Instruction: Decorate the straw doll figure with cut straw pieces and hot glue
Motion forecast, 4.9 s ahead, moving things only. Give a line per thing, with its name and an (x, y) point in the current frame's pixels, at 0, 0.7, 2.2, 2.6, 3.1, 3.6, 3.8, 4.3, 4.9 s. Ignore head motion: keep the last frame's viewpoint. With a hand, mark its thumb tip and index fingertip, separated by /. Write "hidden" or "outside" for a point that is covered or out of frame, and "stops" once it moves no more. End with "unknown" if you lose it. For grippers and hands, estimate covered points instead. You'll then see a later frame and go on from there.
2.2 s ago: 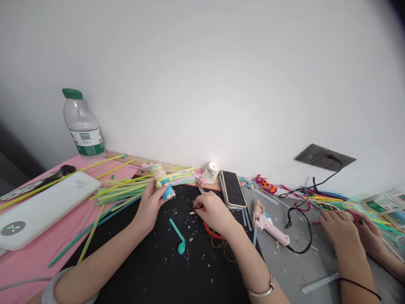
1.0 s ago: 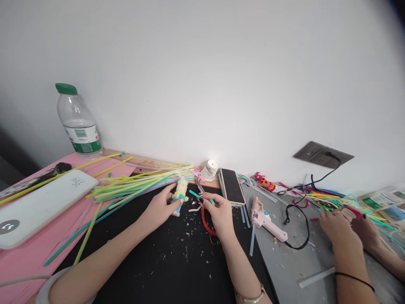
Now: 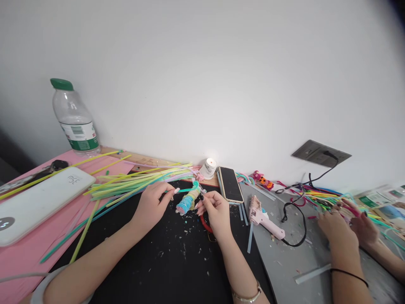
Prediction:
short teal pipe cleaner: (187, 190) (190, 196) (192, 198) (193, 197) (193, 195) (199, 200) (195, 202) (195, 196) (186, 209)
left hand: (176, 190)/(174, 198) (178, 193)/(179, 198) (180, 195)/(180, 202) (179, 194)/(179, 200) (177, 192)/(176, 198) (183, 199)/(182, 207) (185, 203)/(187, 204) (181, 201)/(182, 208) (194, 211)/(196, 213)
right hand: (202, 195)/(204, 199) (202, 196)/(202, 203) (205, 196)/(211, 201) (209, 194)/(207, 195) (208, 193)/(208, 202) (216, 190)/(217, 201) (207, 195)/(208, 204) (213, 198)/(210, 200) (197, 204)/(195, 207)

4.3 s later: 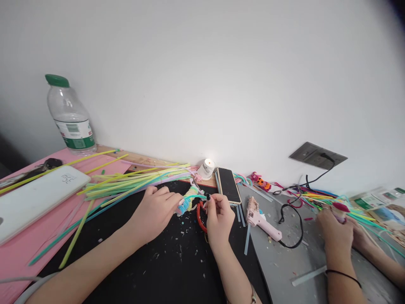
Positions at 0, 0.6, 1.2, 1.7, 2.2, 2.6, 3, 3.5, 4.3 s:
pastel pipe-cleaner doll: (187, 199) (187, 199) (187, 199) (187, 199) (187, 199) (187, 199) (187, 199) (187, 199) (182, 185)
short teal pipe cleaner: (192, 197) (183, 210) (191, 208) (189, 206) (192, 207) (191, 207) (208, 223) (213, 212) (216, 221)
left hand: (177, 202)/(179, 209) (191, 212)/(193, 214) (189, 205)/(187, 221) (188, 203)/(182, 219) (186, 207)/(180, 220) (187, 205)/(182, 219) (187, 200)/(183, 214) (187, 204)/(184, 201) (181, 188)/(185, 189)
right hand: (210, 199)/(207, 201) (194, 205)/(192, 208) (201, 202)/(197, 203) (201, 197)/(202, 206) (203, 196)/(201, 202) (196, 201)/(195, 206) (214, 192)/(210, 200) (220, 190)/(215, 200) (210, 191)/(202, 196)

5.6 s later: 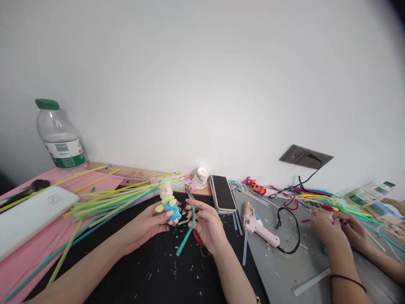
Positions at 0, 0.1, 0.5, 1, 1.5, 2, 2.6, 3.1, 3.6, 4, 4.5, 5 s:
pastel pipe-cleaner doll: (169, 202) (168, 203) (168, 204) (168, 206) (169, 208) (171, 208) (170, 207) (167, 202) (164, 200) (161, 198) (159, 201) (159, 203)
short teal pipe cleaner: (189, 231) (190, 229) (190, 212) (202, 202) (192, 200) (194, 206) (189, 210) (183, 213) (177, 211) (175, 213) (174, 214) (177, 214)
left hand: (173, 210)/(178, 206) (173, 212)/(178, 205) (173, 214)/(179, 206) (172, 213)/(177, 209) (175, 216)/(179, 213) (177, 219)/(178, 217) (178, 218)/(177, 217) (175, 213)/(174, 212) (171, 209)/(168, 210) (172, 208)/(168, 209) (174, 208)/(171, 206) (176, 210)/(176, 207)
right hand: (195, 213)/(190, 201) (195, 216)/(191, 198) (194, 211)/(193, 198) (195, 205)/(187, 204) (186, 213)/(182, 224) (193, 210)/(189, 203) (188, 214)/(187, 210) (188, 214)/(186, 213) (184, 217)/(179, 215) (179, 219)/(174, 217) (182, 217)/(180, 216) (184, 213)/(185, 213)

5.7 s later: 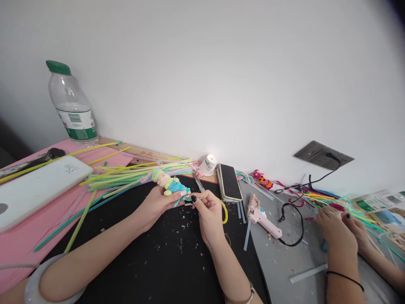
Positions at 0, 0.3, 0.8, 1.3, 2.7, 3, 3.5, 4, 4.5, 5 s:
short teal pipe cleaner: (186, 198) (186, 199) (187, 198) (188, 198) (187, 192) (188, 194) (185, 195) (195, 196) stops
left hand: (185, 191)/(185, 190) (185, 191)/(183, 189) (183, 190)/(183, 190) (183, 192)/(182, 193) (183, 187)/(181, 188) (183, 189)/(182, 187) (184, 191)/(179, 189) (189, 200)/(183, 198) (189, 200)/(185, 197) (188, 197)/(181, 197)
right hand: (194, 198)/(196, 199) (194, 198)/(195, 199) (197, 195)/(198, 200) (197, 194)/(197, 199) (181, 206)/(178, 206) (200, 197)/(204, 187) (196, 200)/(189, 209) (210, 192)/(203, 200) (206, 191)/(203, 203) (205, 195)/(203, 203)

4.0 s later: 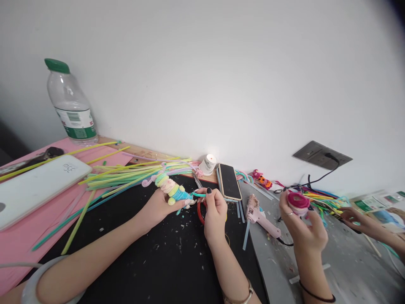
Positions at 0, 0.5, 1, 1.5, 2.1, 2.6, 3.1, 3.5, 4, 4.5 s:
pastel pipe-cleaner doll: (172, 189) (173, 189) (171, 188) (167, 182) (167, 183) (167, 183) (167, 184) (168, 187) (169, 185) (168, 183)
short teal pipe cleaner: (194, 195) (194, 196) (192, 195) (186, 195) (185, 195) (183, 196) (189, 193) (195, 191) stops
left hand: (188, 199)/(183, 197) (188, 199)/(184, 197) (187, 197)/(181, 197) (184, 190)/(182, 190) (183, 189)/(182, 188) (182, 189)/(182, 189) (184, 193)/(179, 190) (185, 197)/(180, 191) (186, 195)/(183, 189) (184, 191)/(183, 190)
right hand: (210, 191)/(203, 199) (206, 191)/(203, 202) (204, 194)/(202, 202) (197, 200)/(190, 202) (194, 201)/(187, 203) (193, 198)/(190, 203) (199, 198)/(196, 203) (211, 189)/(206, 195) (207, 190)/(204, 194) (205, 190)/(203, 195)

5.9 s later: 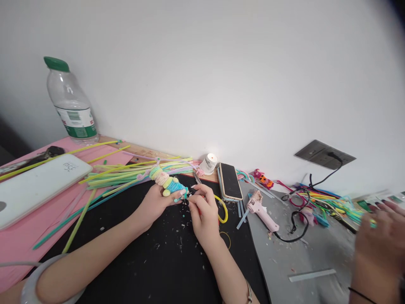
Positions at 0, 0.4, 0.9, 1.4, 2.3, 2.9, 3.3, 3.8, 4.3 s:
right hand: (194, 202)/(186, 203) (194, 200)/(188, 203) (193, 196)/(191, 202) (191, 201)/(193, 193) (202, 195)/(202, 187) (266, 205)/(259, 200) (268, 201)/(261, 195) (182, 201)/(181, 198) (191, 196)/(191, 203)

